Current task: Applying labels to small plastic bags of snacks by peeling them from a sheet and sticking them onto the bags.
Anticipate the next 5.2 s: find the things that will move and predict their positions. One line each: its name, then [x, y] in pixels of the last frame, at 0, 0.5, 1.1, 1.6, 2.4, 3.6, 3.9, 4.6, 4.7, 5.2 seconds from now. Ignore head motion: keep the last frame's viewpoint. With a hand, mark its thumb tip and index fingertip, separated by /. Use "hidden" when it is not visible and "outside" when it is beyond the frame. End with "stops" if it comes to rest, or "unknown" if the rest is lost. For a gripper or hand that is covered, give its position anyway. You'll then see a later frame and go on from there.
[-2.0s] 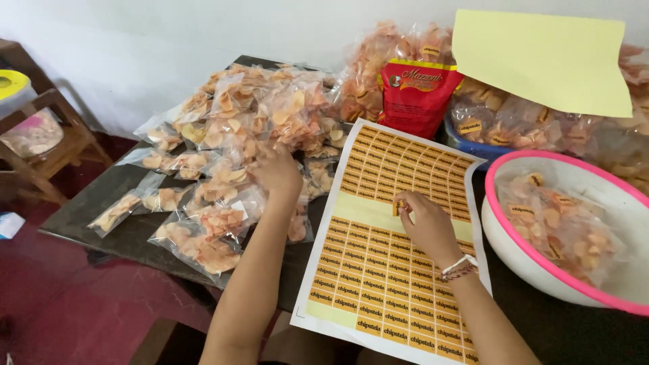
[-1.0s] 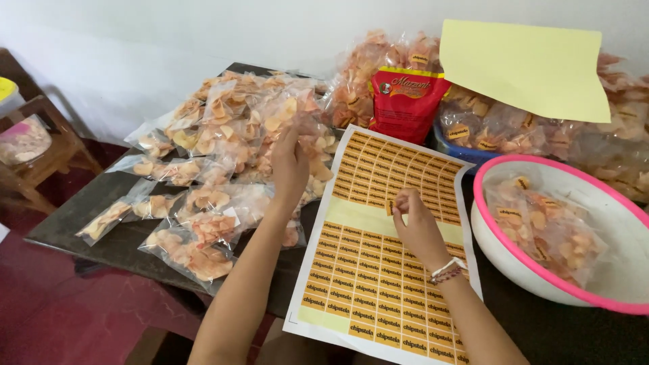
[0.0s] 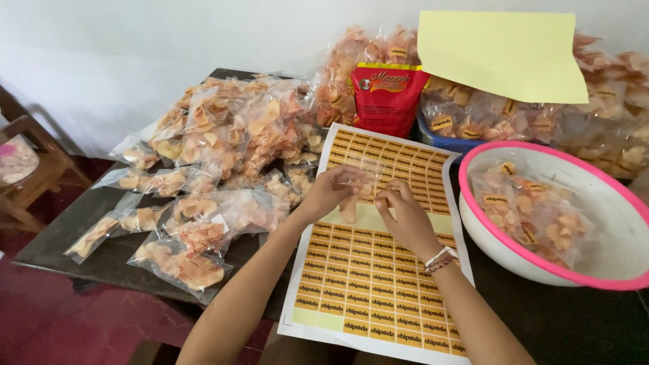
small clear bag of chips: [357, 189] [371, 184] [364, 177] [356, 186] [367, 183] [377, 196] stops
left hand: [360, 192]/[366, 171] [369, 198]/[373, 166] [364, 187]/[360, 149] [360, 181]/[332, 145] [368, 197]/[359, 176] [368, 202]/[376, 194] [369, 205]/[379, 195] stops
right hand: [377, 200]/[377, 202] [372, 204]/[375, 204] [379, 194]/[378, 198] [380, 196]/[378, 200] [392, 188]/[389, 187] [380, 202]/[389, 168] [382, 199]/[391, 168] [379, 203]/[386, 175] stops

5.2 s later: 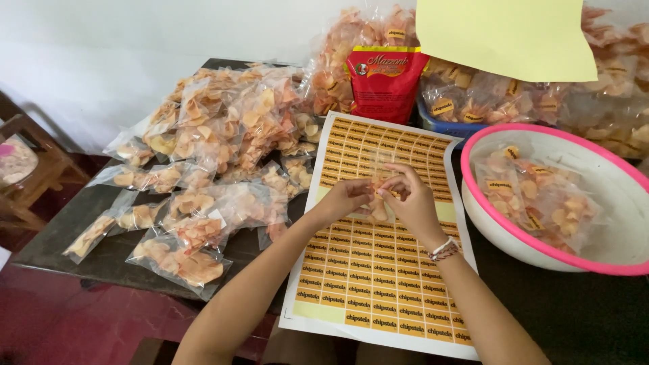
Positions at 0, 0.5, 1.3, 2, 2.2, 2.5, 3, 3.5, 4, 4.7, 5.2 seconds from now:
left hand: [370, 198]/[379, 182] [372, 199]/[380, 184] [374, 198]/[381, 184] [372, 192]/[379, 181] [369, 190]/[373, 177] [369, 188]/[375, 177] [372, 182]/[377, 175] stops
right hand: [380, 194]/[385, 165] [380, 193]/[384, 167] [379, 193]/[383, 165] [386, 181]/[396, 160] [391, 179]/[401, 162] [387, 181]/[400, 164] [388, 181]/[399, 164] [390, 179]/[401, 162] [389, 177]/[401, 163] [391, 177]/[389, 173] [389, 176]/[387, 179]

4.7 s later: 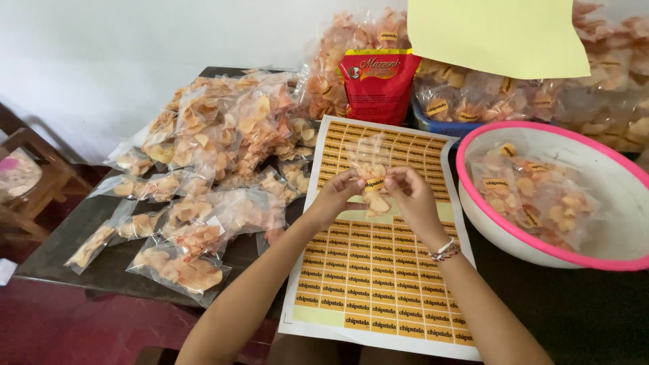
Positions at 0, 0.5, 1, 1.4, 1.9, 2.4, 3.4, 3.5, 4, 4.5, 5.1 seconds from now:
left hand: [363, 183]/[370, 177] [366, 185]/[374, 183] [373, 191]/[374, 183] [373, 189]/[375, 180] [370, 193]/[372, 189] [365, 190]/[369, 179] [355, 174]/[365, 184] [358, 175]/[366, 187] [364, 185]/[369, 177] [360, 181]/[368, 178] [354, 169]/[368, 179]

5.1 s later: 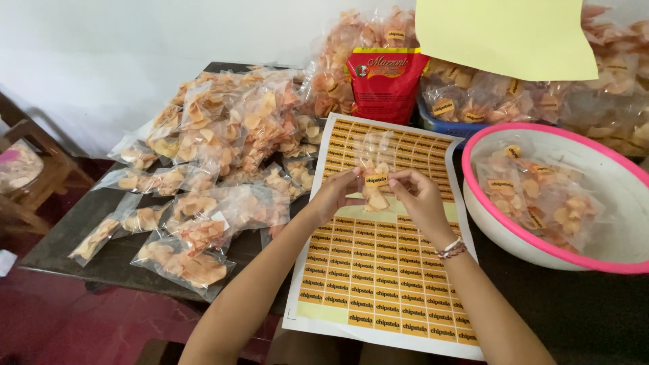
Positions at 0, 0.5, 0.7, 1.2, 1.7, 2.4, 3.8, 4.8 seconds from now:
small clear bag of chips: [375, 173] [414, 155] [483, 138] [506, 162] stops
yellow chipstela label: [376, 179] [410, 156] [471, 138] [505, 161] stops
left hand: [360, 167]/[373, 177] [364, 173]/[378, 167] [364, 174]/[377, 168] [346, 181]/[354, 173] [297, 178]/[273, 170] [288, 170]/[278, 154] [332, 167]/[330, 136] [331, 192]/[331, 160]
right hand: [390, 181]/[386, 177] [422, 167]/[422, 163] [469, 159]/[482, 150] [446, 161]/[463, 141] [410, 178]/[412, 158] [409, 182]/[402, 169] [408, 219]/[399, 215] [407, 221]/[398, 216]

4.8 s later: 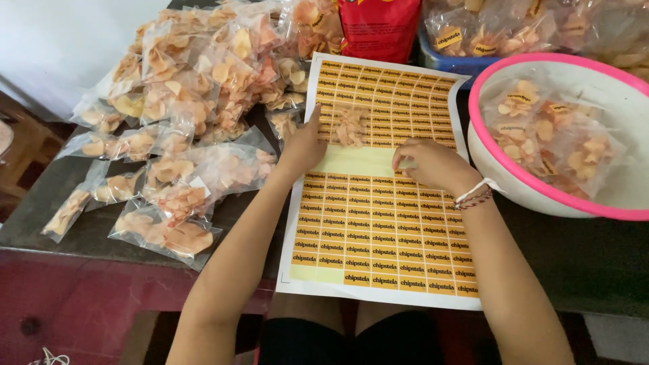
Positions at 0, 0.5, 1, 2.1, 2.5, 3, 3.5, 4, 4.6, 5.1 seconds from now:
left hand: [321, 144]/[319, 107] [320, 144]/[318, 111] [324, 144]/[329, 126] [324, 145]/[328, 135] stops

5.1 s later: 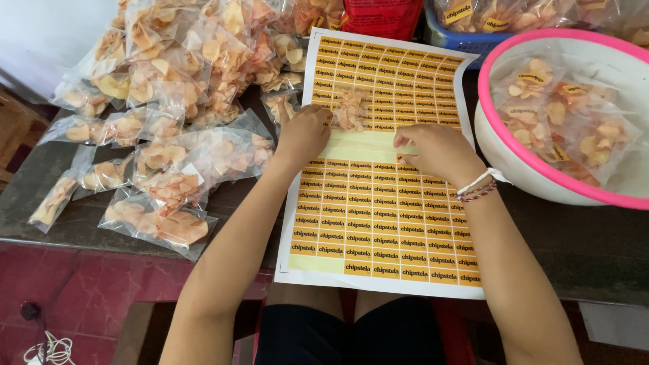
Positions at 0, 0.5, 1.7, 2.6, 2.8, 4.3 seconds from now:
small clear bag of chips: [350, 109] [350, 108] [352, 103] [365, 85] [378, 96] [381, 118]
yellow chipstela label: [405, 159] [406, 149] [402, 127] [398, 110] [396, 109] [389, 110]
left hand: [326, 129]/[330, 118] [335, 120]/[338, 98] [351, 125]/[352, 117] [360, 115]/[341, 79] [384, 131]/[372, 91] [380, 124]/[381, 109]
right hand: [403, 159]/[398, 146] [407, 152]/[402, 152] [411, 130]/[405, 120] [396, 109]/[392, 106] [393, 109]/[393, 109] [391, 118]/[393, 90]

